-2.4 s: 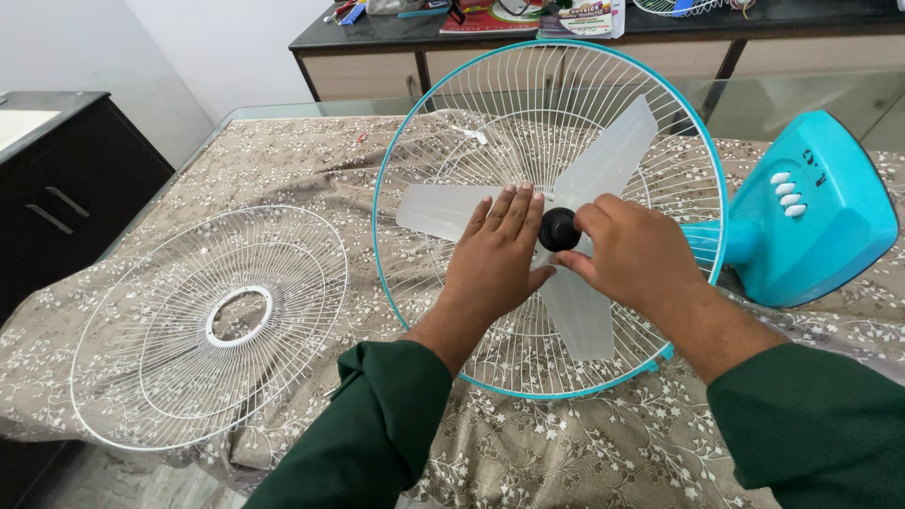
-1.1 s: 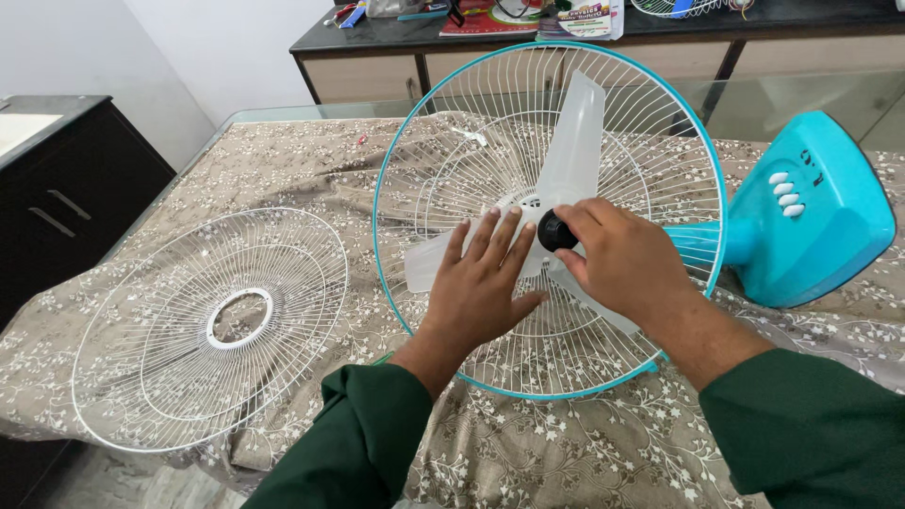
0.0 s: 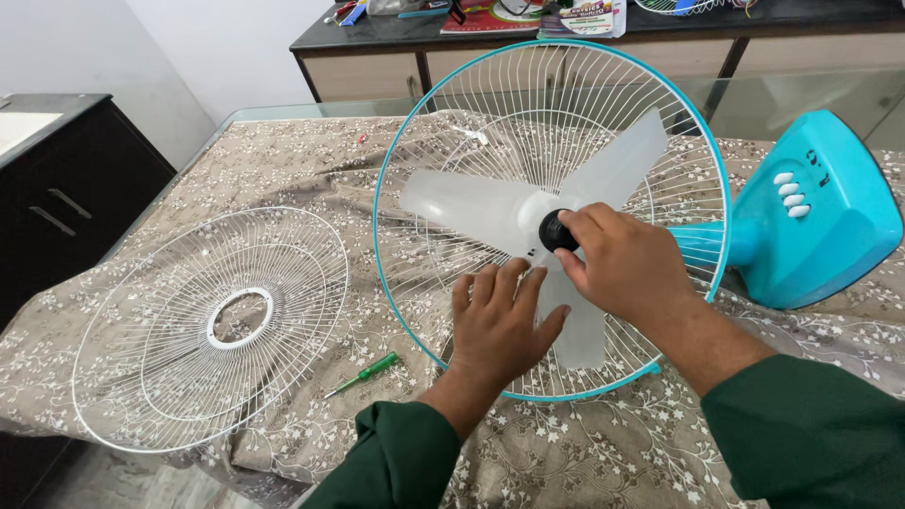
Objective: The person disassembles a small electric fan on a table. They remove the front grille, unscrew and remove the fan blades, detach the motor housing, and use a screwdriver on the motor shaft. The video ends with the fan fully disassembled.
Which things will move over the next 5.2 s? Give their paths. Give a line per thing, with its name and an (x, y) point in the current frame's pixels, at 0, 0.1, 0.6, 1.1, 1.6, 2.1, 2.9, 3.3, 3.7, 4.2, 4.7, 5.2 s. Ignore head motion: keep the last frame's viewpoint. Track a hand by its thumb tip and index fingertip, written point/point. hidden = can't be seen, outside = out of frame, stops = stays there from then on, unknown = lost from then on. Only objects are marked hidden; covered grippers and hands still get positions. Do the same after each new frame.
black blade cap: (557, 230) (558, 233) (556, 237) (560, 244) (610, 294) (628, 243) (613, 286) (622, 287) (619, 304) (531, 319) (446, 333) (365, 346)
translucent three-blade fan propeller: (544, 222) (544, 224) (544, 227) (546, 232) (552, 232) (553, 225) (554, 228) (556, 230) (546, 245) (418, 276) (282, 291) (217, 331)
left hand: (564, 305)/(539, 265) (552, 297)/(534, 246) (538, 291)/(522, 230) (537, 292)/(523, 230) (547, 302)/(535, 289) (548, 253)/(541, 251) (567, 234)/(554, 228) (568, 238)/(548, 224) (556, 256)/(540, 243) (414, 291)/(411, 279) (347, 418)/(370, 411) (221, 390)/(240, 401)
right hand: (560, 257)/(566, 219) (568, 257)/(566, 220) (553, 269)/(552, 215) (562, 240)/(581, 264) (633, 255)/(600, 272) (593, 242)/(608, 246) (578, 242)/(579, 258) (589, 244)/(588, 256) (585, 270)/(582, 275) (467, 356)/(461, 347) (333, 354)/(341, 352) (343, 286)/(316, 346)

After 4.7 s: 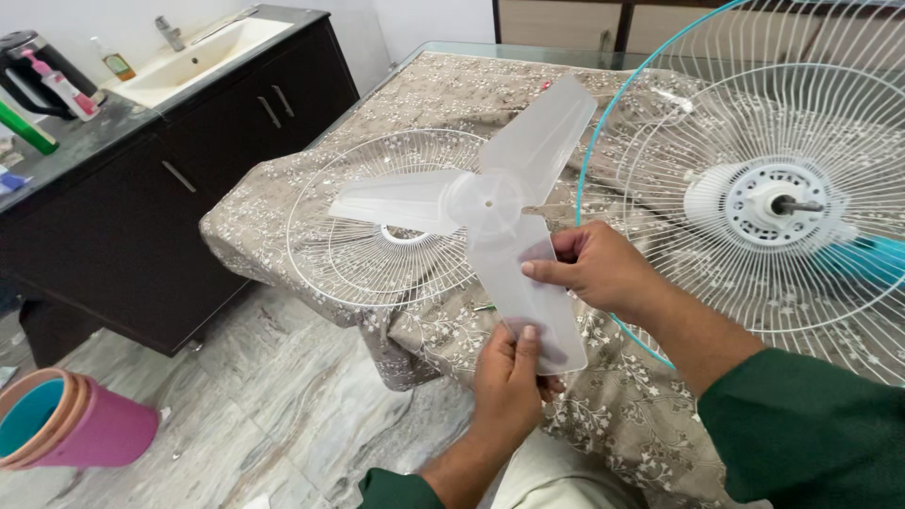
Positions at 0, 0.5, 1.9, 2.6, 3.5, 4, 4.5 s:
black blade cap: (621, 292) (533, 279) (440, 270) (443, 245) stops
translucent three-blade fan propeller: (485, 204) (406, 227) (408, 215) stops
left hand: (529, 328)/(546, 332) (412, 273)/(418, 289) (450, 266)/(438, 242) (602, 224)/(564, 183) (742, 282)/(750, 200) (748, 281)/(746, 208) (745, 282)/(742, 216)
right hand: (529, 269)/(529, 272) (554, 211)/(506, 260) (530, 239)/(488, 273) (688, 290)/(698, 288) (769, 254)/(793, 203) (772, 252)/(791, 206) (768, 256)/(785, 204)

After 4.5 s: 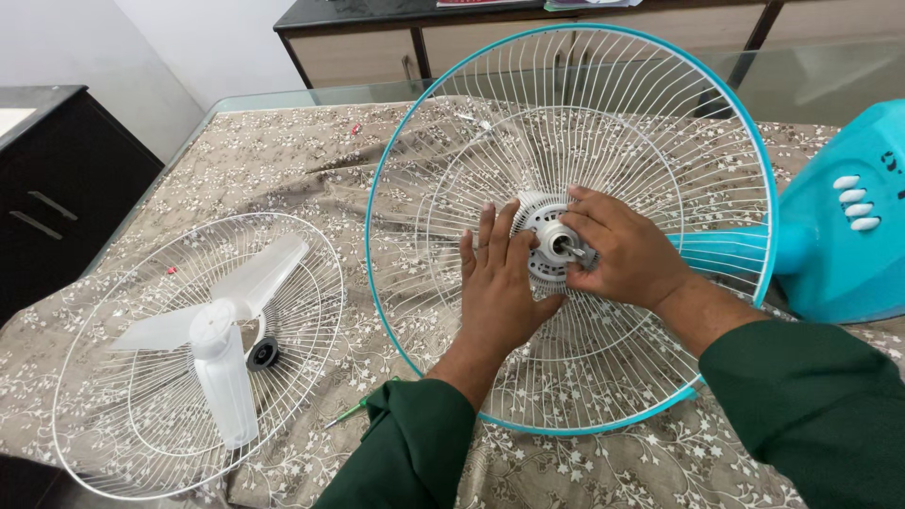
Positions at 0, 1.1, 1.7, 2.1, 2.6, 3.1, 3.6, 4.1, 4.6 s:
left hand: (560, 299)/(534, 241) (388, 283)/(351, 222) (392, 280)/(360, 218) (406, 295)/(376, 265) (400, 302)/(381, 268) stops
right hand: (569, 271)/(564, 220) (546, 262)/(554, 219) (582, 247)/(545, 246) (549, 261)/(558, 214) (555, 256)/(570, 212) (576, 251)/(568, 193) (574, 247)/(544, 219) (547, 260)/(564, 213) (547, 257)/(577, 220)

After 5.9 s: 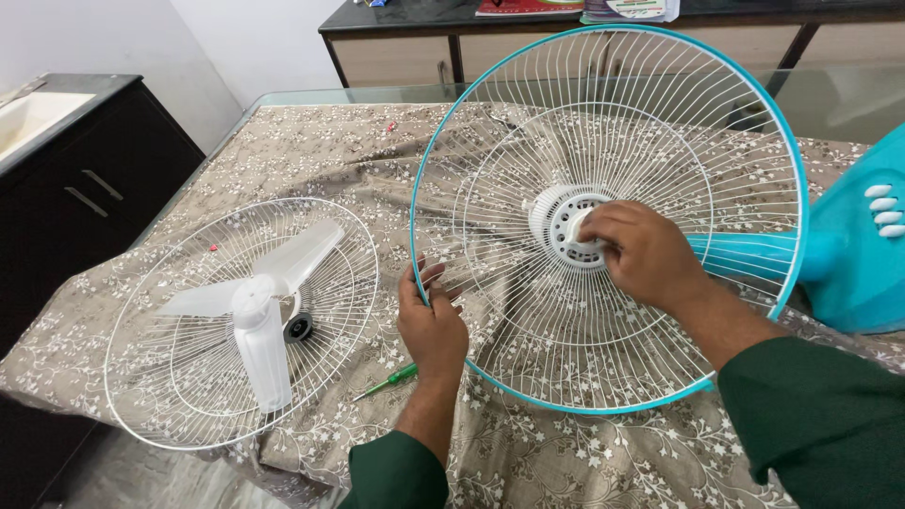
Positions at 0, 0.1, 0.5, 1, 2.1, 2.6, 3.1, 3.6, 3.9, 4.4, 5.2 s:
right hand: (593, 248)/(579, 230) (599, 250)/(584, 215) (573, 255)/(590, 215) (574, 252)/(601, 212) (581, 263)/(604, 200) (596, 264)/(581, 235) (573, 262)/(614, 212) (595, 270)/(580, 237) (576, 268)/(605, 227) (578, 270)/(609, 214) (576, 265)/(600, 217)

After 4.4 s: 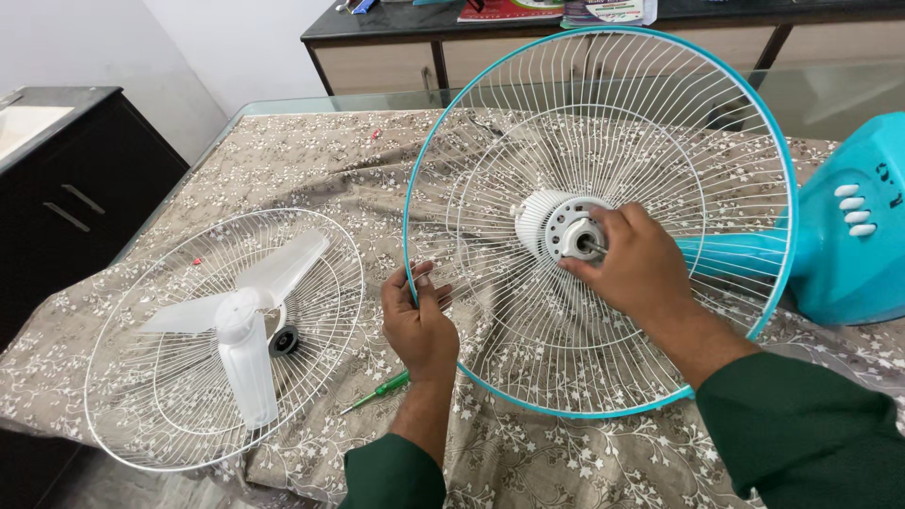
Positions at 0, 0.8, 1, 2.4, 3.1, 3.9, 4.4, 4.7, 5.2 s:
teal-rimmed wire fan grille: (585, 229) (583, 229) (584, 229) (586, 235) (594, 241) (590, 239) (602, 256) (603, 273) (598, 284)
white plastic lock nut: (583, 240) (579, 242) (581, 242) (585, 249) (679, 268) (897, 346) hidden hidden hidden
teal fan stand with white motor: (781, 254) (781, 254) (781, 254) (781, 254) (781, 254) (781, 254) (759, 256) (756, 255) (741, 250)
left hand: (421, 278)/(416, 266) (420, 280)/(414, 267) (420, 280)/(415, 267) (423, 286)/(416, 272) (424, 284)/(417, 270) (419, 288)/(410, 275) (427, 289)/(421, 275) (426, 295)/(420, 282) (418, 303)/(411, 290)
right hand: (566, 273)/(595, 216) (564, 268)/(586, 220) (576, 267)/(586, 224) (593, 278)/(586, 246) (641, 255)/(666, 260) (833, 315)/outside (865, 286)/outside (868, 288)/outside (853, 297)/outside

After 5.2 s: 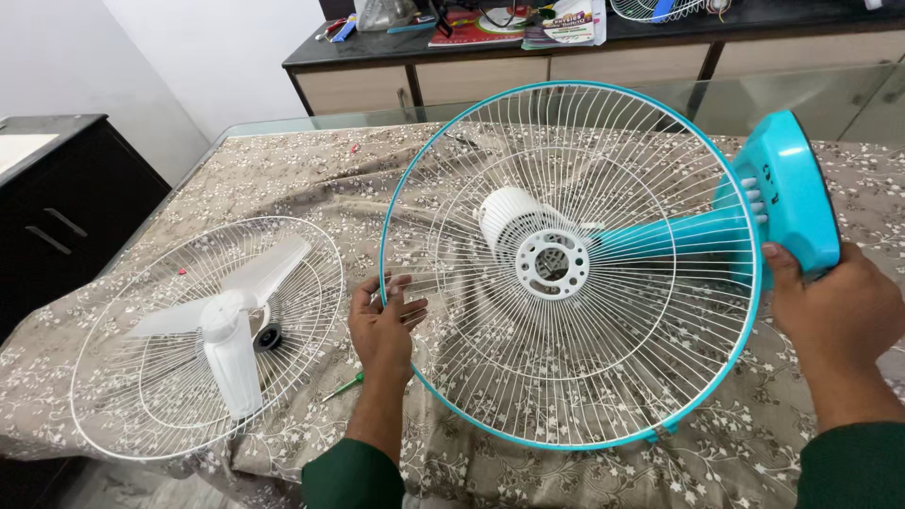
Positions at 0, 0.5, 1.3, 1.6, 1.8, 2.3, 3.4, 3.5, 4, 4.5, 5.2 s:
black blade cap: (267, 338) (267, 338) (267, 338) (267, 338) (267, 338) (267, 338) (218, 306) (236, 297) (301, 315) (256, 319) (256, 319)
translucent three-blade fan propeller: (225, 315) (225, 315) (225, 315) (225, 315) (225, 315) (232, 313) (153, 262) (181, 238) (285, 280) (224, 286) (224, 286)
teal-rimmed wire fan grille: (554, 264) (542, 275) (489, 235) (476, 236) (457, 240) (414, 222) (386, 224) (367, 233) (304, 297) (235, 300) (175, 329)
white plastic lock nut: hidden hidden hidden (629, 374) (589, 374) (548, 327) (498, 315) (477, 323) (420, 355) (368, 357) (344, 340)
left hand: (395, 289)/(389, 278) (382, 318)/(378, 309) (358, 332)/(348, 327) (347, 334)/(335, 330) (328, 339)/(313, 338) (268, 340)/(240, 335) (217, 306)/(212, 301) (236, 301)/(230, 293) (307, 336)/(292, 308) (270, 409)/(266, 404) (286, 406)/(264, 383)
right hand: (768, 263)/(816, 276) (783, 305)/(818, 316) (703, 325)/(693, 337) (682, 313)/(602, 308) (570, 334)/(559, 334) (539, 289)/(518, 274) (480, 273)/(475, 266) (461, 285)/(456, 274) (398, 317)/(394, 310) (333, 315)/(337, 324) (341, 339)/(334, 324)

